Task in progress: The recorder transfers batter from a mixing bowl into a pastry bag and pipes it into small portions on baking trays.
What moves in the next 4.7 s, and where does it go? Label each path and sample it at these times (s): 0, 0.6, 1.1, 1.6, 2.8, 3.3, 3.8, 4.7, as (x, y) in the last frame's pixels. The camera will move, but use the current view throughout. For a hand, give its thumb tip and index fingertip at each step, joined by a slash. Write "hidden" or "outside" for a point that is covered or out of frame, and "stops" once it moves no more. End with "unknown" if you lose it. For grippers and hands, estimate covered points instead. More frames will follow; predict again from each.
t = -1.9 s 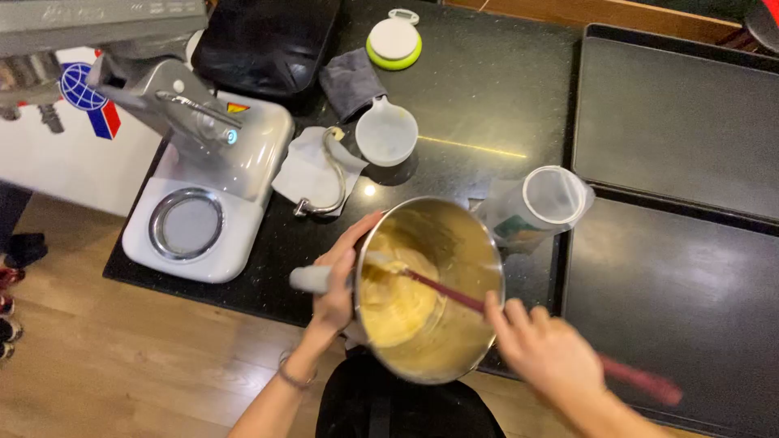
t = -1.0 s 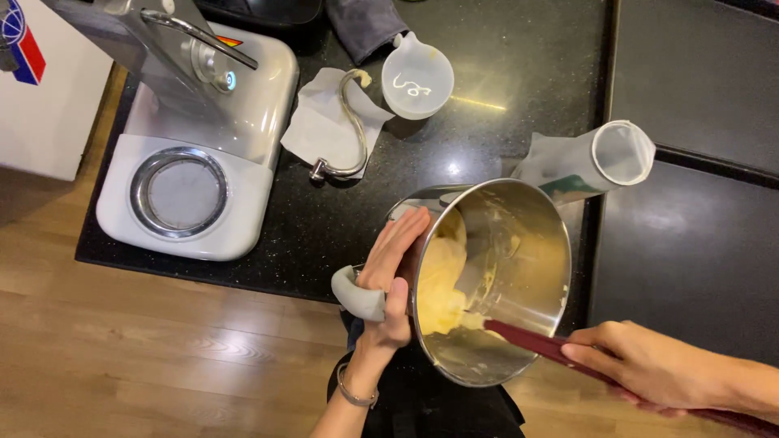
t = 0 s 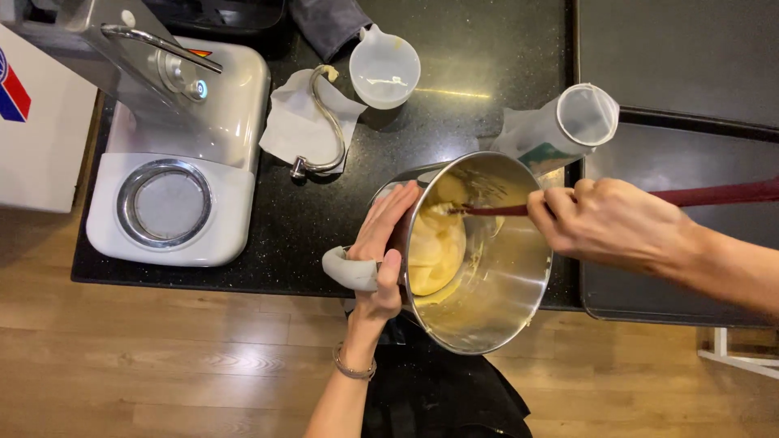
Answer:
steel mixing bowl: (472, 252) (465, 259) (461, 263) (467, 272) (514, 240) stops
spatula with dark red handle: (572, 204) (576, 199) (555, 256) (552, 298) (641, 226) (682, 203) (730, 191) outside
tall clear plastic jar with green label: (560, 131) (560, 131) (560, 131) (560, 131) (560, 131) (610, 263) (674, 332) outside
clear plastic pastry bag: (582, 118) (582, 118) (582, 118) (582, 118) (582, 118) (633, 254) outside outside
left hand: (394, 248)/(408, 191) (383, 245)/(403, 192) (377, 253)/(403, 195) (365, 247)/(400, 196) (618, 223)/(548, 195) (673, 304)/(607, 250) outside/(733, 303) outside
right hand: (566, 198)/(548, 180) (627, 203)/(596, 171) (551, 269)/(548, 245) (545, 300)/(567, 282) (705, 252)/(682, 247) (757, 234)/(731, 226) outside outside

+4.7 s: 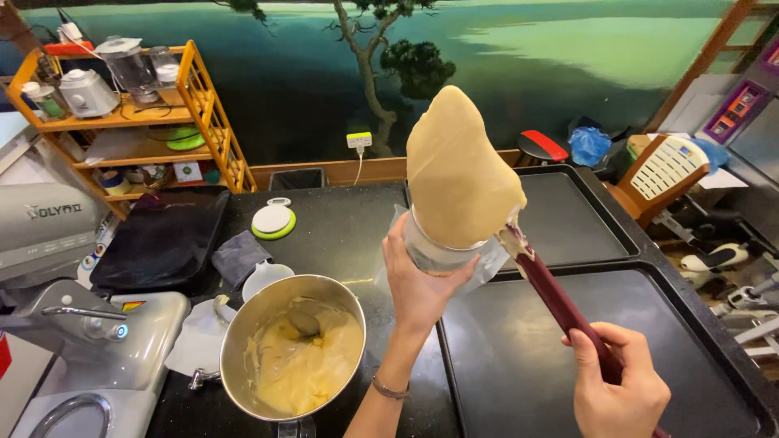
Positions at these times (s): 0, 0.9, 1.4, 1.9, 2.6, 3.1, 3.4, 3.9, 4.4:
steel mixing bowl: (293, 348) (293, 348) (293, 348) (293, 348) (231, 358) (251, 349) (253, 348) (239, 344) (239, 344)
spatula with dark red handle: (542, 282) (529, 282) (577, 295) (321, 279) (273, 329) (274, 390) (274, 409) (297, 350) (324, 270)
tall clear plastic jar with green label: (438, 247) (416, 264) (393, 332) (363, 365) (363, 365) (363, 365) (363, 365) (369, 379) (317, 406)
clear plastic pastry bag: (456, 249) (432, 262) (397, 319) (361, 352) (361, 352) (361, 352) (361, 352) (358, 373) (287, 391)
left hand: (476, 259)/(410, 211) (452, 272)/(394, 248) (420, 344)/(365, 323) (377, 424)/(334, 418) outside outside outside (408, 395)/(336, 362) (357, 406)/(298, 392)
right hand: (578, 330)/(591, 326) (631, 358)/(604, 329) (676, 315)/(688, 321) (321, 282)/(308, 278) (274, 342)/(280, 328) (309, 381)/(325, 371) (339, 413)/(346, 413) (350, 358)/(355, 350) (371, 277)/(369, 273)

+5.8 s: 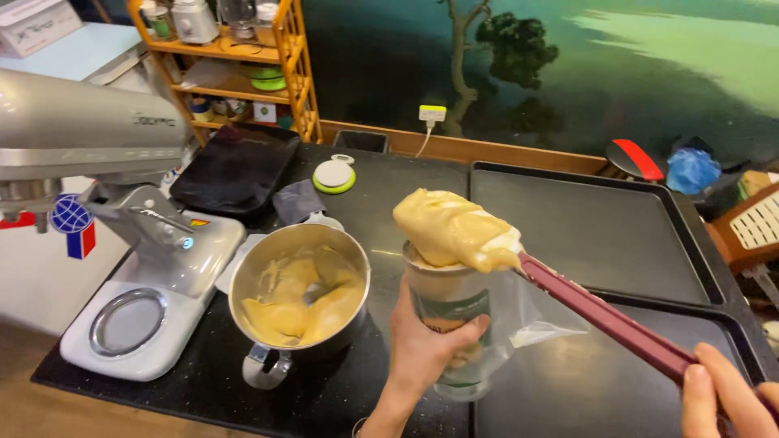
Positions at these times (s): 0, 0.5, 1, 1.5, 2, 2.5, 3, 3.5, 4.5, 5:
spatula with dark red handle: (566, 292) (552, 244) (540, 204) (371, 246) (392, 230) stops
tall clear plastic jar with green label: (453, 316) (532, 297) (476, 303) (422, 305) (462, 307) stops
clear plastic pastry bag: (469, 286) (523, 274) (476, 290) (432, 305) (443, 317) (451, 331) (477, 303) (470, 252) (764, 199) (699, 237)
left hand: (485, 320)/(442, 269) (531, 299)/(495, 271) (482, 318)/(444, 287) (451, 332)/(404, 299) (409, 355)/(434, 357) (399, 340)/(412, 333) (420, 282)/(442, 271) (413, 239)/(436, 219) (729, 203)/(736, 181) (685, 158)/(687, 163)

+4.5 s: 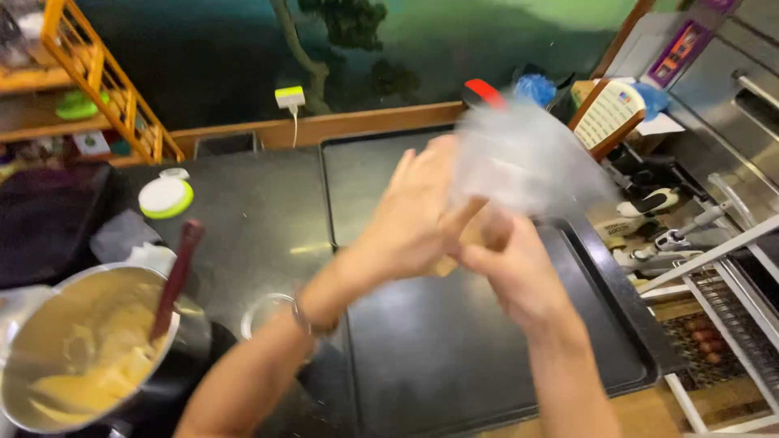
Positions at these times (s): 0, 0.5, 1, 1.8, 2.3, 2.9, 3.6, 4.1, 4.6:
tall clear plastic jar with green label: (278, 328) (278, 328) (278, 328) (278, 328) (287, 283) (260, 285) stops
clear plastic pastry bag: (487, 207) (490, 221) (497, 140) (435, 187) (415, 223) (408, 239) (408, 254) (414, 254) (411, 248)
left hand: (470, 208)/(477, 174) (488, 118)/(492, 123) (581, 42)/(577, 60) (453, 213)/(447, 187) (326, 281)/(279, 270) (383, 259)/(408, 246) (384, 268)/(406, 256) stops
right hand: (454, 248)/(468, 194) (493, 178)/(468, 186) (498, 126)/(487, 114) (445, 187)/(453, 177) (433, 209)/(430, 207) (421, 227)/(417, 228) (426, 240)/(420, 244) unknown

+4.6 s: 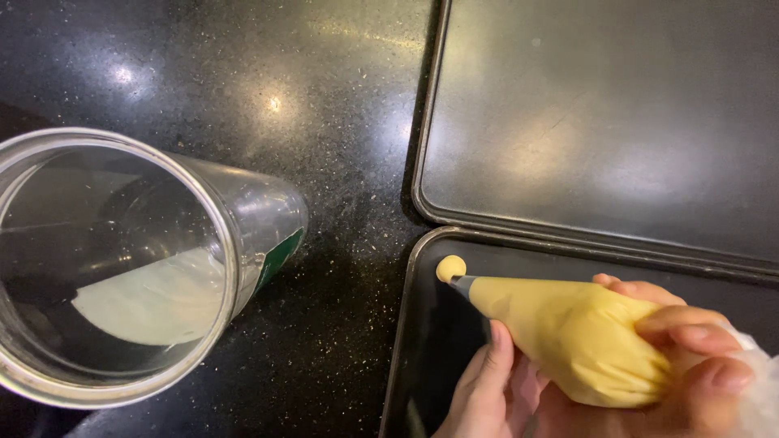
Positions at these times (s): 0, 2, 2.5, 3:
clear plastic pastry bag: (584, 337) (616, 331) (642, 327) (621, 344)
left hand: (491, 326)/(541, 304) (551, 313)/(605, 305) (574, 320)/(622, 301) (602, 338)/(635, 308)

